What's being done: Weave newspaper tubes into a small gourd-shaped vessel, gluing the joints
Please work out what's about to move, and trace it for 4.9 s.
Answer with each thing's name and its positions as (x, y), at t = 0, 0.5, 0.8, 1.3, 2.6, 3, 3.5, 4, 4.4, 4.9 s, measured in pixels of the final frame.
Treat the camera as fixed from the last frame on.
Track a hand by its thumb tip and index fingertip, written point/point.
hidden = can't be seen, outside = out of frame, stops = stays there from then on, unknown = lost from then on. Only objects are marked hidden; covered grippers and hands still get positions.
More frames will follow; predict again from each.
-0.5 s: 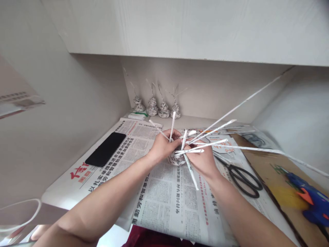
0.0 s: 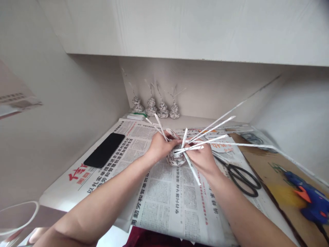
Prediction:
left hand: (180, 140)/(179, 140) (177, 140)/(176, 139) (178, 140)/(178, 141) (177, 140)/(176, 141) (179, 142)/(178, 142) (177, 143)/(179, 138) (179, 142)/(179, 142) (175, 138)/(177, 135) (174, 137)/(177, 132) (174, 141)/(179, 138)

